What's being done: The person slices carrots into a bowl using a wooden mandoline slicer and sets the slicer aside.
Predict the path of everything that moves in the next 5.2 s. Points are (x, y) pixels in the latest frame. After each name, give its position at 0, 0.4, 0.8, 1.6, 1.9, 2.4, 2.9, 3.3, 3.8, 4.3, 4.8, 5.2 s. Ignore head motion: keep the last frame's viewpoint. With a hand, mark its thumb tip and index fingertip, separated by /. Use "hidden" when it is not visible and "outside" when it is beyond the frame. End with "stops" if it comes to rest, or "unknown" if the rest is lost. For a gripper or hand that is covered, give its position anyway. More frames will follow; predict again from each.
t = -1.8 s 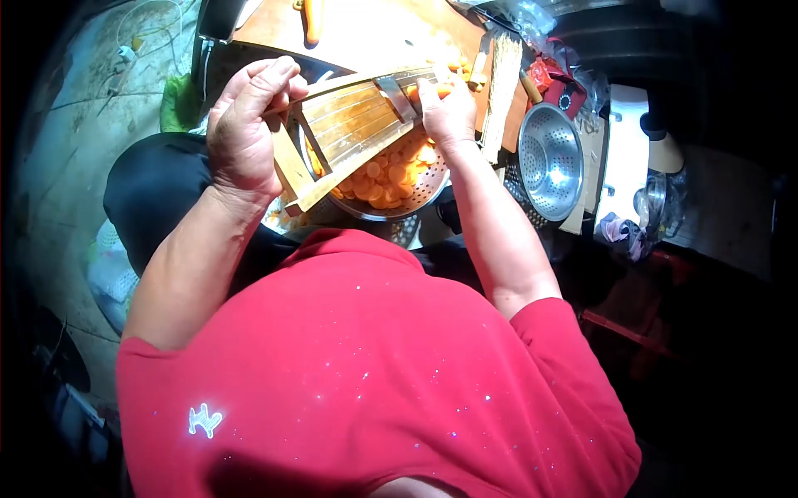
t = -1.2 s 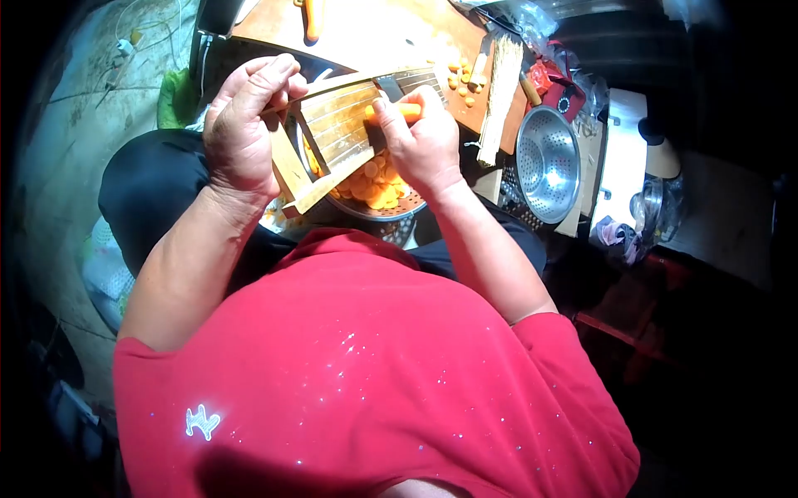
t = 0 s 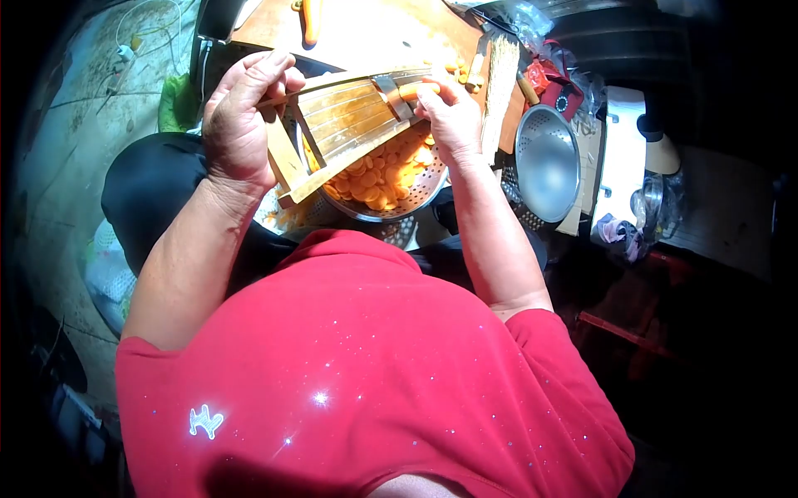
short carrot piece: (419, 91) (390, 110) (389, 113) (391, 112) (422, 97) (403, 99) (384, 109) (380, 111) (399, 107) (413, 98) (406, 100) (417, 99)
right hand: (420, 90)/(421, 80) (399, 108)/(404, 99) (395, 110)/(402, 102) (392, 113)/(401, 108) (415, 93)/(418, 99) (418, 93)/(418, 95) (399, 103)/(402, 106) (393, 106)/(399, 111) (401, 102)/(408, 107) (419, 93)/(419, 98) (408, 97)/(411, 104) (416, 97)/(421, 104)

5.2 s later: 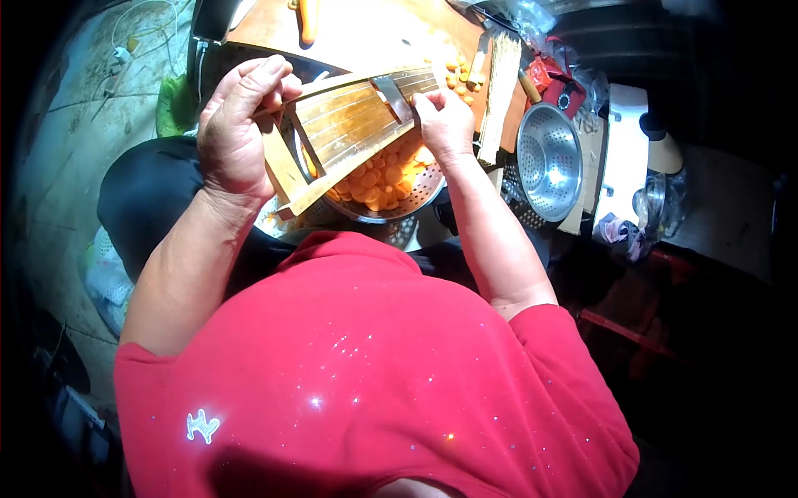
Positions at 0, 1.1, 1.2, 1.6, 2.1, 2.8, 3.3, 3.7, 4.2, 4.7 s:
wooden mandoline slicer: (345, 126) (379, 119) (381, 120) (387, 125) (364, 101) (310, 89) (306, 110) (343, 117) (393, 112) (354, 108)
metal colander of carrot slices: (379, 171) (379, 171) (379, 171) (379, 171) (361, 142) (370, 149) (377, 148) stops
left hand: (268, 68)/(281, 66) (257, 56)/(270, 53) (266, 69)/(277, 55) (274, 131)/(279, 91) (214, 154)/(229, 100) (132, 197)/(143, 128) (146, 194)/(151, 139) (180, 169)/(202, 108) (280, 100)/(302, 67) (281, 105)/(294, 76)
right hand: (415, 98)/(420, 104) (484, 117)/(482, 116) (477, 118)/(476, 118) (407, 175)/(406, 168) (418, 146)/(422, 143) (446, 120)/(448, 120) (394, 123)/(403, 103) (374, 171)/(371, 156) (402, 168)/(404, 158) (410, 43)/(409, 36)

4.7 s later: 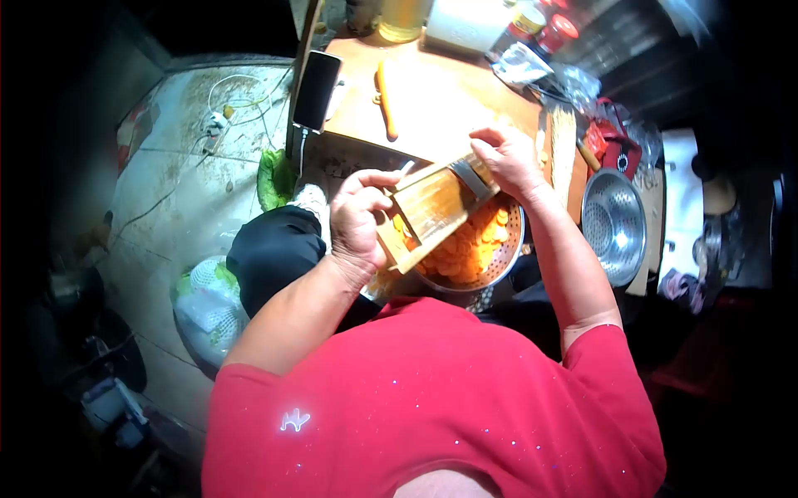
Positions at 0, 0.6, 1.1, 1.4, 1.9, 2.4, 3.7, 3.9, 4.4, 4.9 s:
wooden mandoline slicer: (436, 205) (419, 201) (417, 185) (422, 177) (426, 172) (435, 174) (435, 186) (439, 187) (426, 183) (422, 173)
wooden lamp pole: (305, 44) (305, 44) (305, 44) (305, 44) (322, 20) outside outside outside (263, 51) (263, 51)
left hand: (383, 202)/(391, 180) (393, 188)/(401, 176) (395, 185)/(403, 175) (398, 187)/(410, 168) (399, 182)/(408, 171) (402, 186)/(410, 174) (409, 185)/(412, 172) (408, 188)/(413, 173) (407, 186)/(413, 172) (403, 180)/(412, 170)
right hand: (475, 143)/(474, 136) (343, 83)/(330, 51) (338, 81)/(313, 44) (336, 79)/(310, 44) (339, 87)/(315, 52) outside (290, 11)/outside (295, 18)/(299, 0) (331, 82)/(305, 59) (336, 82)/(308, 71)

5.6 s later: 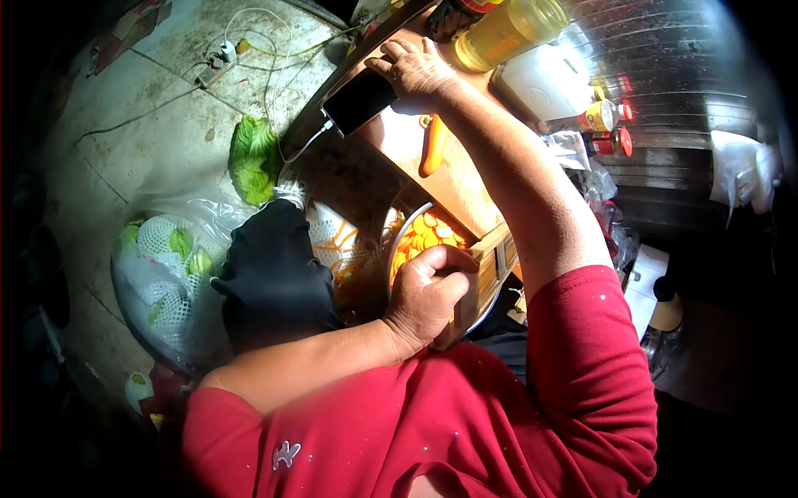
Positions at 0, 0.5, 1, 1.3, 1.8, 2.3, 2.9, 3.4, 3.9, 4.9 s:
wooden mandoline slicer: (486, 274) (487, 275) (482, 288) (483, 286) (486, 297) (483, 308) (482, 304) (491, 303) (490, 306) (486, 309)
long peeled carrot: (435, 142) (435, 142) (440, 128) (441, 128) (519, 145) (550, 282) (548, 274) (554, 258) (551, 264) (544, 267)
left hand: (466, 275)/(477, 266) (466, 277)/(476, 268) (466, 278)/(475, 271) (466, 277)/(474, 269) (463, 283)/(478, 269) (450, 284)/(468, 268) (446, 280)/(460, 259) (445, 284)/(456, 267) (442, 290)/(453, 274) (438, 292)/(449, 279)
right hand: (400, 94)/(370, 57) (403, 98)/(374, 59) (447, 134)/(434, 117) (442, 145)/(429, 132) (522, 152)/(531, 137) (567, 291)/(573, 269) (532, 278)/(536, 258) (533, 259)/(537, 251) (529, 267)/(534, 254) (518, 269)/(523, 256)

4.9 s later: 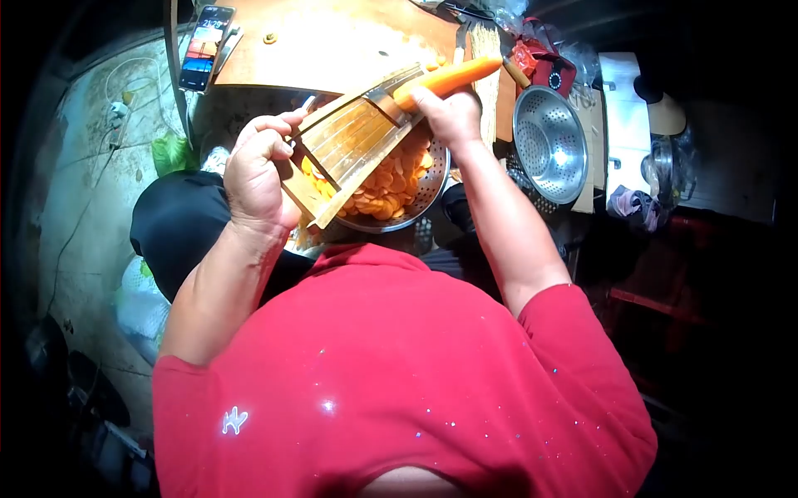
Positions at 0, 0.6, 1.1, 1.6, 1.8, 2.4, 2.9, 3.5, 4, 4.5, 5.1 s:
long peeled carrot: (448, 81) (422, 100) (442, 81) (418, 103) (439, 84) (438, 85) (409, 122) (433, 84) (406, 109) (417, 95) (425, 89)
right hand: (410, 95)/(417, 84) (387, 114)/(392, 96) (398, 92)/(399, 90) (379, 115)/(385, 101) (390, 101)/(395, 107) (401, 95)/(409, 94) (384, 132)/(390, 112) (401, 92)/(410, 91) (379, 119)/(386, 109) (378, 117)/(388, 111) (395, 99)/(405, 97)

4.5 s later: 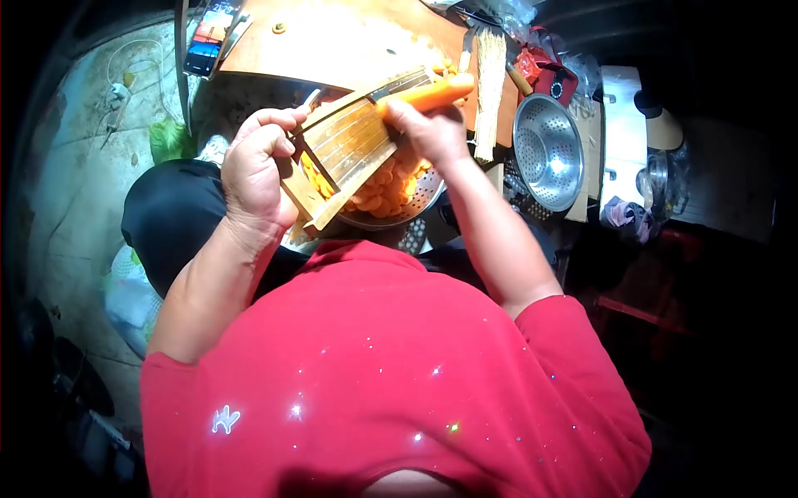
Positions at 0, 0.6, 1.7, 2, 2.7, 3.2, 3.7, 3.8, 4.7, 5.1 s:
long peeled carrot: (426, 96) (433, 90) (427, 98) (404, 112) (393, 119) (423, 97) (415, 105) (405, 113) (425, 92) (425, 89)
right hand: (387, 114)/(396, 109) (403, 98)/(412, 96) (408, 104)/(414, 96) (389, 119)/(403, 102) (381, 123)/(392, 103) (398, 104)/(406, 95) (390, 111)/(399, 101) (383, 116)/(389, 105) (419, 94)/(429, 85) (422, 89)/(428, 77)

